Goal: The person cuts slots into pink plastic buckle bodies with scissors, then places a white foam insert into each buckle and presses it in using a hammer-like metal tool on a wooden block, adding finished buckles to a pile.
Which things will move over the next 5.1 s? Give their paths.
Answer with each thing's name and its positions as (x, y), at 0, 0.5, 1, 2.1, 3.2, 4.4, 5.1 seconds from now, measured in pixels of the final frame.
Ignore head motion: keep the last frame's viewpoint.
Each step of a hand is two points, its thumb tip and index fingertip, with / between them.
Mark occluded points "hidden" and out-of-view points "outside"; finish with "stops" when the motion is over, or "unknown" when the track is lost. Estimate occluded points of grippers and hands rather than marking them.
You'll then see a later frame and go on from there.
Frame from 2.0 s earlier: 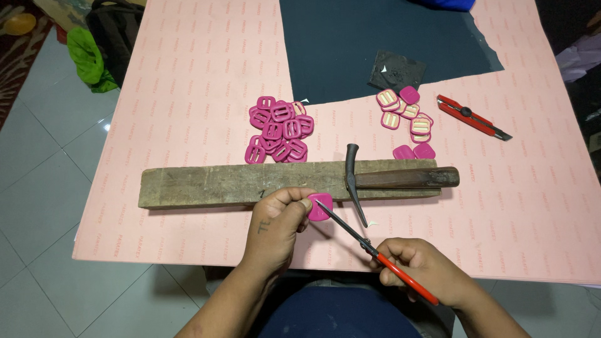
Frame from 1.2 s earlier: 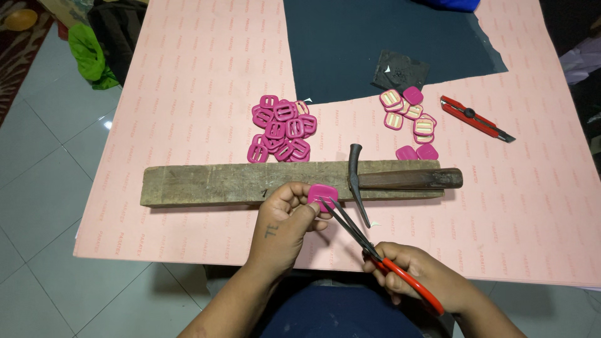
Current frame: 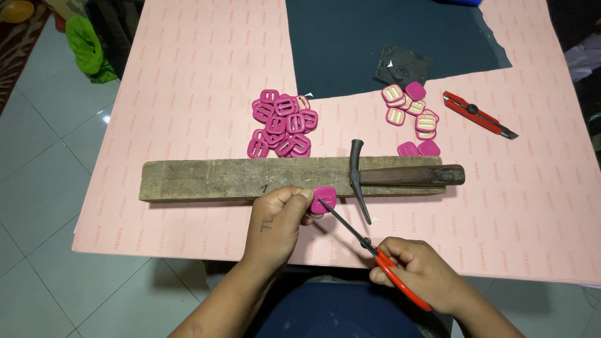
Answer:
red-handled scissors: (374, 251) (378, 252) (372, 253) (366, 249) (368, 258) (365, 257) (362, 258)
left hand: (307, 193)/(318, 207) (309, 200)/(313, 181) (314, 204)/(312, 190) (307, 203)/(309, 198) stops
right hand: (371, 274)/(389, 275) (369, 279)/(382, 257) (361, 279)/(371, 255) (363, 273)/(375, 257) (370, 280)/(363, 273) (367, 277)/(362, 277) (362, 280)/(364, 279)

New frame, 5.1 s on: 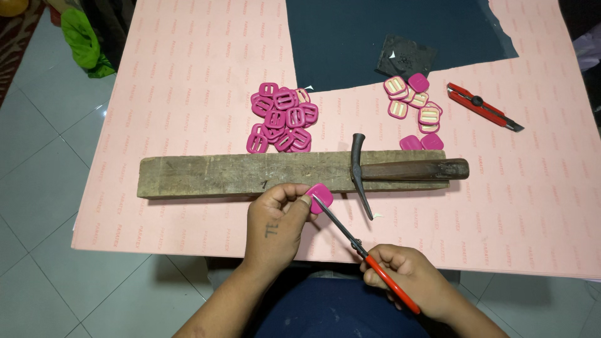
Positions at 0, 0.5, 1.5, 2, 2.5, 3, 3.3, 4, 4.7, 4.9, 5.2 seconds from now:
pink buckle: (318, 198) (308, 190) (320, 205) (318, 203) (321, 200) (322, 193) (322, 200) (322, 198) (312, 189) stops
left hand: (307, 197)/(315, 193) (305, 199)/(306, 174) (306, 197)/(316, 206) (304, 196)/(312, 208) (306, 194)/(313, 202) (306, 192)/(316, 192) (308, 196)/(316, 204) (305, 195)/(315, 203) (308, 196)/(308, 188) (311, 199)/(312, 195) (309, 198)/(313, 195)
right hand: (364, 275)/(366, 275) (370, 285)/(364, 271) (380, 276)/(362, 276) (373, 277)/(369, 277) (369, 284)/(372, 279) (372, 280)/(367, 276) (368, 282)/(364, 276) (366, 276)/(365, 280) (362, 280)/(372, 267) (358, 278)/(374, 258) (355, 276)/(372, 255)

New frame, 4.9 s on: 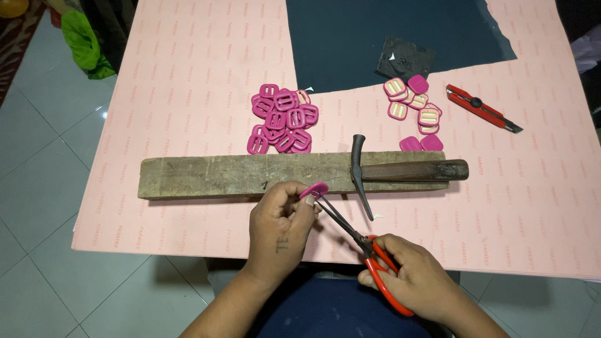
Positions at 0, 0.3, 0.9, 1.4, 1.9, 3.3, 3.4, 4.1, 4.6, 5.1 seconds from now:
pink buckle: (315, 192) (315, 194) (313, 196) (312, 192) (313, 196) (312, 199) (310, 193) (318, 201) stops
left hand: (311, 200)/(312, 196) (309, 199)/(313, 196) (306, 201)/(309, 196) (309, 199)/(308, 196) (306, 201)/(310, 199) (306, 203)/(309, 202) (305, 197)/(306, 194) (300, 189)/(310, 197) stops
right hand: (358, 278)/(374, 259) (355, 277)/(372, 255) (351, 276)/(366, 260) (353, 275)/(364, 246) (350, 276)/(363, 252) (354, 278)/(372, 257) (355, 278)/(370, 256) (372, 283)/(362, 272) (372, 279)/(368, 275) (368, 279)/(371, 277)

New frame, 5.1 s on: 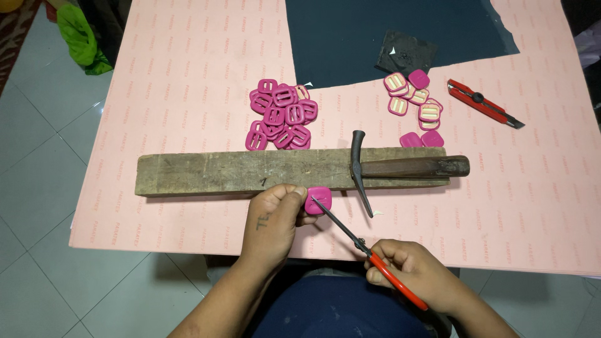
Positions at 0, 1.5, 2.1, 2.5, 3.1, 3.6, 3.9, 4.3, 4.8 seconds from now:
pink buckle: (318, 200) (322, 188) (330, 192) (333, 197) (339, 224) (338, 224) (339, 225) (332, 210) (346, 227)
red-handled scissors: (368, 253) (479, 153) stops
hammer with wooden handle: (395, 168) (393, 169) (398, 245) (388, 245) (393, 251) (384, 250) (381, 249) (387, 234) (387, 234)
left hand: (301, 188)/(312, 202) (311, 192)/(311, 178) (320, 199)/(321, 191) (324, 212)/(327, 202) (326, 221)/(330, 218) (327, 222)/(331, 219) (328, 226)/(331, 222) (327, 221)/(327, 218) (334, 227)/(344, 224)
right hand: (367, 276)/(371, 274) (386, 186)/(395, 153) (360, 243)/(358, 228) (352, 244)/(346, 225) (352, 257)/(366, 243) (347, 255)/(358, 245) (346, 254)/(361, 247) (353, 230)/(351, 215) (356, 236)/(358, 221)

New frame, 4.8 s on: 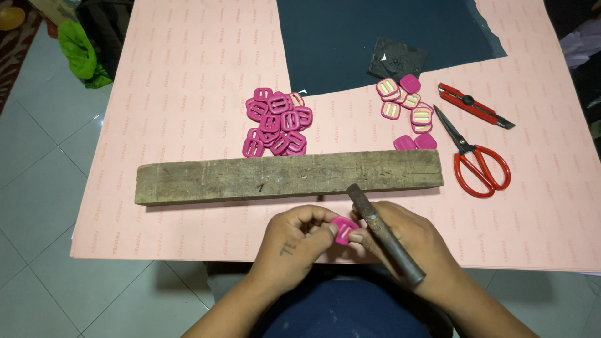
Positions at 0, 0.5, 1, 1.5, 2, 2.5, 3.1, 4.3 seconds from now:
pink buckle: (344, 230) (334, 210) (343, 231) (345, 229) (321, 169) (322, 168) (320, 169) (323, 175)
hammer with wooden handle: (383, 235) (384, 258) (392, 261) (391, 258) (392, 199) (372, 154) (357, 143) (367, 161)
left hand: (332, 230)/(342, 227) (326, 220)/(325, 216) (330, 227)/(333, 229) (333, 228)/(335, 230) (321, 187)/(326, 177) (321, 184)/(320, 172) (319, 183)/(319, 179) (334, 186)/(317, 163)
right hand: (354, 238)/(356, 224) (341, 261)/(352, 246) (342, 258)/(364, 256) (350, 262)/(364, 254) (380, 215)/(391, 200) (361, 165)/(366, 154) (349, 155)/(349, 141) (343, 176)/(349, 168)

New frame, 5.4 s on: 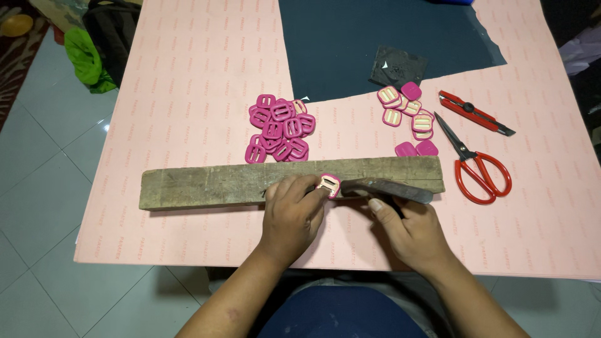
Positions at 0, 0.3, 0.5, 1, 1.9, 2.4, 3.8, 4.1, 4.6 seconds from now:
pink buckle: (329, 186) (333, 184) (332, 186) (333, 187) (327, 186) (328, 191) (330, 199) (331, 201) (344, 217)
hammer with wooden handle: (388, 192) (371, 200) (364, 196) (362, 181) (392, 223) (380, 237) (382, 243) (378, 243) (380, 247)
left hand: (322, 203)/(326, 190) (334, 200)/(328, 191) (334, 200)/(330, 190) (333, 199)/(330, 192) (317, 191)/(323, 185) (320, 196)/(321, 189) (321, 203)/(325, 200) (321, 206)/(326, 203) (331, 218)/(336, 215)
right hand: (375, 203)/(369, 192) (355, 206)/(354, 186) (347, 199)/(350, 179) (345, 188)/(342, 170) (374, 229)/(373, 208) (357, 238)/(357, 212) (362, 249)/(355, 219) (357, 250)/(353, 222) (360, 256)/(350, 233)

